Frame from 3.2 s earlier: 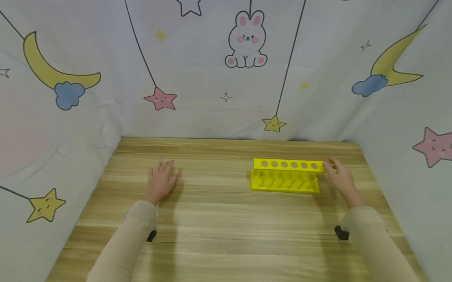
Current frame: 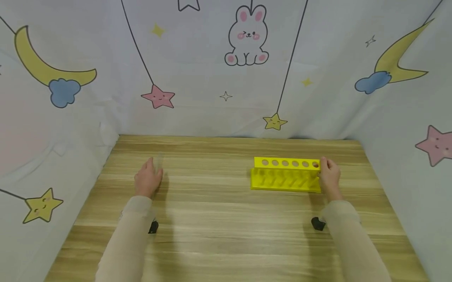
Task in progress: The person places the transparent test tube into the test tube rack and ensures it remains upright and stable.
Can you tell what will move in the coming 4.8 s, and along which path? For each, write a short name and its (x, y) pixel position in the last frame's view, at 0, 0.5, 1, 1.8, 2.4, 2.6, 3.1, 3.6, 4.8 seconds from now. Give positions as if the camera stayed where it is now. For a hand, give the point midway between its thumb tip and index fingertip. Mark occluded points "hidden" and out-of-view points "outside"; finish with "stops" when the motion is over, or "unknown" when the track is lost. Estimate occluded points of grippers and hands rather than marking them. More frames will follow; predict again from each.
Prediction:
transparent test tube: (155, 175) (155, 175) (155, 175) (156, 176) (156, 175) (156, 175) (156, 175) (155, 173) (153, 166)

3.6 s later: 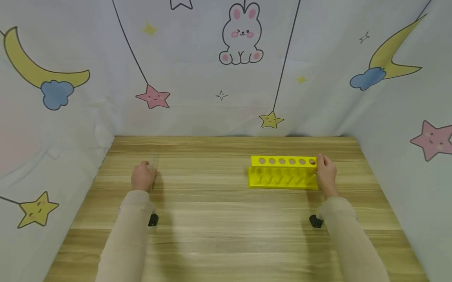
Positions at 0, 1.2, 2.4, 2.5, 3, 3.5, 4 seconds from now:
transparent test tube: (152, 174) (150, 167) (153, 156) (153, 154) (157, 150) (163, 145) (168, 143)
left hand: (149, 165) (149, 156) (152, 146) (153, 145) (156, 144) (163, 140) (169, 140)

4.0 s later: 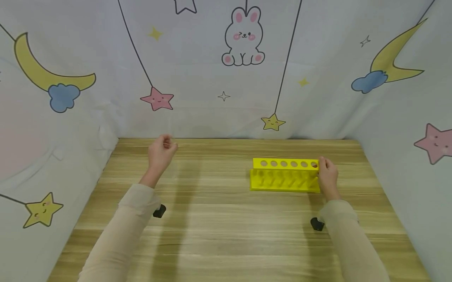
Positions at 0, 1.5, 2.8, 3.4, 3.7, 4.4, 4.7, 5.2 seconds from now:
transparent test tube: (171, 144) (187, 144) (214, 141) (224, 140) (230, 139) (242, 139) (247, 139) (254, 138)
left hand: (171, 141) (188, 142) (214, 140) (223, 139) (230, 137) (241, 138) (246, 138) (253, 137)

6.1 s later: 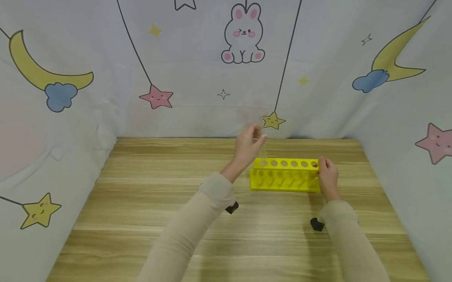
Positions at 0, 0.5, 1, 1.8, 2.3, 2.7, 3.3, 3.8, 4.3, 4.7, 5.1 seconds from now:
transparent test tube: (262, 136) (265, 139) (266, 143) (266, 150) (266, 154) (266, 155) (266, 158) stops
left hand: (260, 132) (264, 135) (265, 139) (265, 145) (265, 149) (265, 150) (265, 153) stops

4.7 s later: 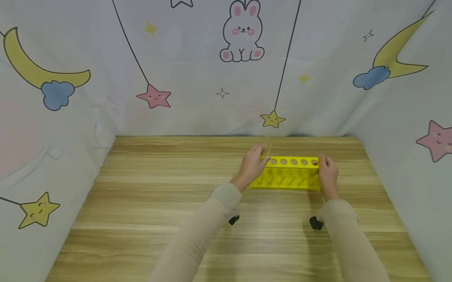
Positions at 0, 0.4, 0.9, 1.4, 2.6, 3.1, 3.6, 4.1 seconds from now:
left hand: (264, 154) (264, 154) (265, 154) (264, 152) (252, 159) (242, 163) (232, 167) (225, 169)

